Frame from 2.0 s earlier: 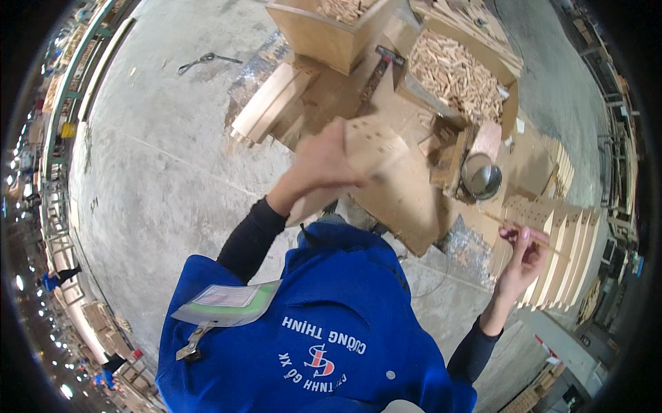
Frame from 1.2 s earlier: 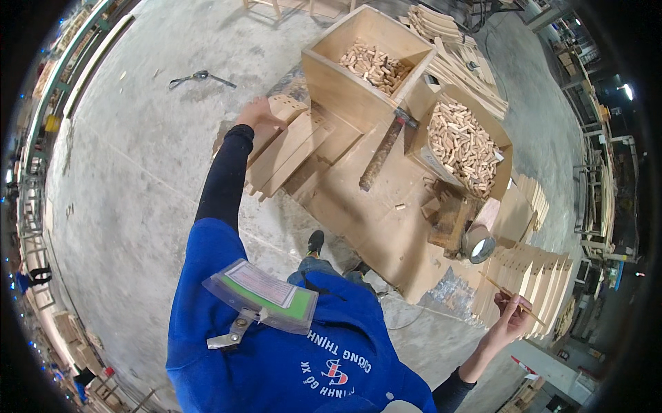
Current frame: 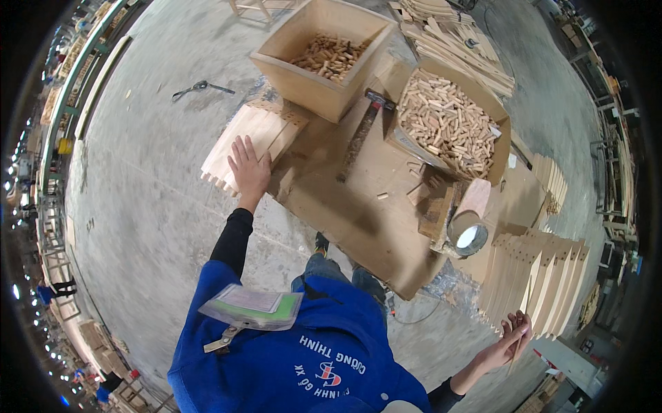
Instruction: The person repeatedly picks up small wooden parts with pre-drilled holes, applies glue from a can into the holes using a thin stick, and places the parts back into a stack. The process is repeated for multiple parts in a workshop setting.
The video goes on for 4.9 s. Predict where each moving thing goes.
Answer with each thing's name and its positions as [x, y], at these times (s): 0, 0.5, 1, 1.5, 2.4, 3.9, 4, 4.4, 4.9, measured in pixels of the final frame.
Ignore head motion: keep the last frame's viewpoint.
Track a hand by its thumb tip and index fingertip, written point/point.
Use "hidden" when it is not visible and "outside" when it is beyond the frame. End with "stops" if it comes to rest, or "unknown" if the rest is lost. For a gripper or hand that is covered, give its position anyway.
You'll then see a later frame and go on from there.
thin wooden glue stick: [520, 330] [515, 351] [543, 376] [491, 345] [480, 356] [479, 272] [478, 272] [486, 267] [500, 262]
bundle of drilled wooden slats: [511, 279] [511, 279] [511, 279] [506, 279] [495, 295] [380, 285] [380, 285] [380, 284] [380, 289]
left hand: [267, 154]/[245, 137] [269, 148]/[248, 134] [408, 208]/[405, 173] [529, 254]/[516, 229] [523, 277]/[522, 273] [392, 320]/[400, 268] [392, 320]/[399, 267] [395, 319]/[400, 267] [398, 323]/[398, 277]
right hand: [527, 327]/[524, 314] [525, 339]/[528, 325] [550, 359]/[561, 357] [501, 333]/[504, 336] [491, 350]/[497, 343] [471, 263]/[472, 259] [470, 264]/[471, 259] [482, 260]/[481, 252] [506, 266]/[500, 261]

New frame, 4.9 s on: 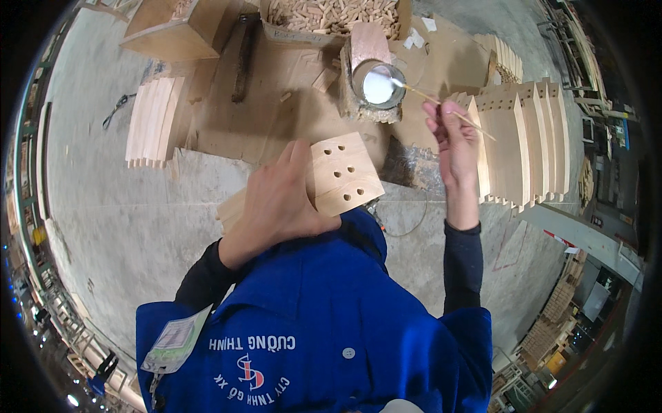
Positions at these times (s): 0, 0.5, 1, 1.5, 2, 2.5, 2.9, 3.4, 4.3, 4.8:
thin wooden glue stick: [440, 105] [455, 191] [448, 190] [450, 187] [453, 187] [442, 186] [445, 188] [451, 174] [445, 167] [438, 174]
bundle of drilled wooden slats: [305, 186] [312, 194] [310, 197] [310, 194] [311, 193] [312, 194] [314, 196] [315, 199] stops
left hand: [333, 214]/[305, 158] [340, 218]/[315, 166] [338, 217]/[315, 168] [338, 215]/[315, 165] [340, 214]/[318, 164] [341, 214]/[324, 161] [342, 215]/[324, 163] [342, 216]/[324, 168] stops
right hand: [449, 107]/[441, 105] [428, 192]/[434, 185] [414, 193]/[423, 185] [414, 189]/[421, 182] [417, 191]/[424, 183] [400, 193]/[406, 187] [401, 195]/[409, 187] [417, 175]/[424, 167] [410, 170]/[415, 166] [391, 180]/[400, 175]

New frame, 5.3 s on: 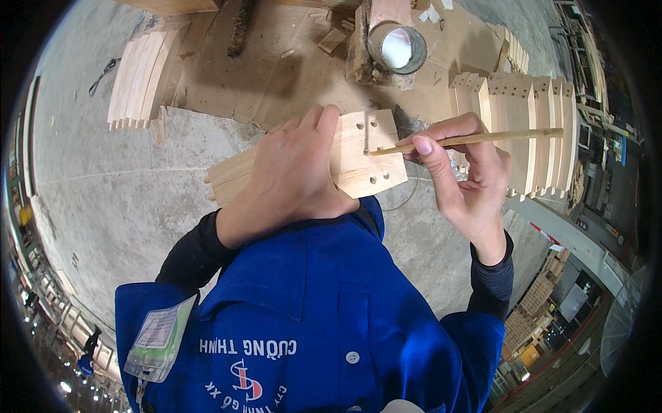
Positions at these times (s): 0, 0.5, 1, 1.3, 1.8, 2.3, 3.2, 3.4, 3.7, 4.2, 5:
thin wooden glue stick: [465, 139] [476, 115] [442, 92] [437, 93] [449, 77] [478, 124] [463, 123] [463, 125] [470, 130] [446, 118] [440, 99]
bundle of drilled wooden slats: [317, 164] [314, 158] [315, 153] [314, 153] [312, 156] [313, 167] [310, 176] [310, 176] [310, 176] [310, 177] [296, 175]
left hand: [345, 186]/[334, 128] [346, 180]/[332, 122] [345, 178]/[327, 119] [343, 178]/[324, 119] [343, 180]/[321, 123] [346, 190]/[327, 135] [345, 198]/[328, 143] [345, 196]/[328, 144] [343, 200]/[329, 144] [342, 198]/[329, 141] [332, 195]/[313, 136]
right hand: [412, 141]/[423, 137] [453, 107]/[448, 105] [426, 82]/[429, 83] [423, 84]/[425, 85] [456, 79]/[447, 76] [461, 119]/[462, 113] [428, 121]/[432, 116] [426, 124]/[431, 119] [433, 127]/[440, 122] [397, 126]/[414, 126] [393, 106]/[397, 102]

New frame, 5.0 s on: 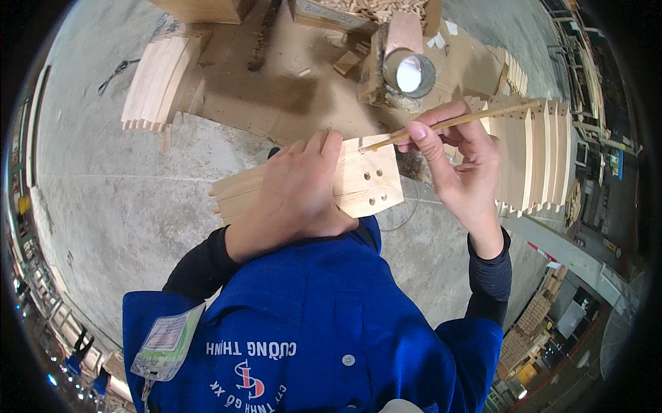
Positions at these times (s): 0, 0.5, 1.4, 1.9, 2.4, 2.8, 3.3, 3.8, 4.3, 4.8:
thin wooden glue stick: [451, 123] [464, 85] [477, 109] [495, 155] [525, 184] [531, 183] [544, 216] [551, 261] [504, 227] [492, 229]
bundle of drilled wooden slats: [316, 187] [215, 124] [159, 82] stops
left hand: [348, 208]/[335, 152] [230, 126]/[196, 94] [101, 87]/[124, 59] unknown
right hand: [412, 128]/[415, 124] [472, 82]/[468, 80] [490, 107]/[481, 103] [502, 158]/[497, 150] [532, 187]/[527, 181] [539, 188]/[533, 183] [547, 218]/[544, 213] [559, 259]/[559, 246] [513, 213]/[516, 214] [504, 222]/[506, 219]

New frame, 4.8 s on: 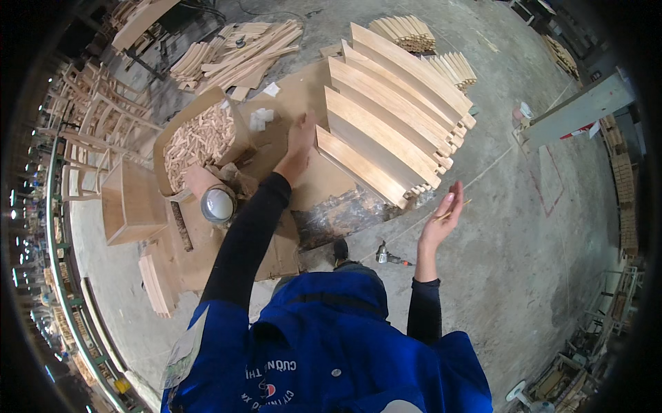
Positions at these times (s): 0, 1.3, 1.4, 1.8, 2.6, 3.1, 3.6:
thin wooden glue stick: [449, 212] [473, 167] [468, 169] [464, 176] [465, 185] [461, 193] [441, 207]
bundle of drilled wooden slats: [391, 106] [405, 88] [397, 95] [401, 99] [405, 106] [402, 109] [367, 102]
left hand: [314, 110]/[314, 116] [351, 45]/[334, 41] [344, 57]/[326, 51] [357, 60]/[352, 71] [363, 67]/[358, 79] [352, 64]/[356, 73] [311, 49]/[336, 50]
right hand: [452, 194]/[461, 183] [461, 142]/[469, 127] [453, 147]/[462, 131] [453, 152]/[467, 139] [459, 159]/[468, 145] [457, 164]/[471, 146] [429, 184]/[447, 161]

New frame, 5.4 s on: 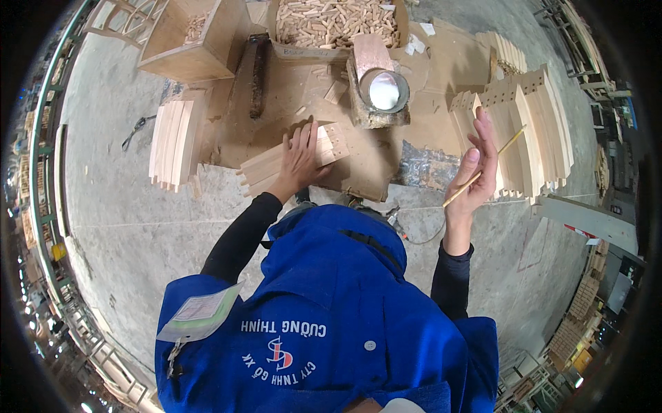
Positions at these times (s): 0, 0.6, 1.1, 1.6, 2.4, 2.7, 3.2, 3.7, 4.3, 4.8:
thin wooden glue stick: [484, 167] [446, 133] [439, 123] [427, 121] [431, 111] [450, 118] [449, 169] [441, 166] [440, 160] [433, 164]
bundle of drilled wooden slats: [294, 159] [298, 154] [287, 153] [303, 185] [309, 189] [315, 192] [321, 197] [318, 195] stops
left hand: [327, 165]/[314, 123] [311, 171]/[295, 130] [314, 167]/[270, 118] [308, 212]/[293, 146] [327, 213]/[301, 161] [336, 216]/[308, 167] [343, 216]/[320, 169] [341, 215]/[319, 165] [340, 211]/[317, 160] [344, 209]/[320, 162]
right hand: [477, 148]/[479, 119] [443, 118]/[436, 103] [423, 115]/[422, 112] [410, 116]/[412, 112] [430, 105]/[424, 104] [450, 114]/[445, 114] [419, 175]/[422, 167] [409, 174]/[414, 165] [406, 168]/[411, 160] [395, 175]/[400, 169]

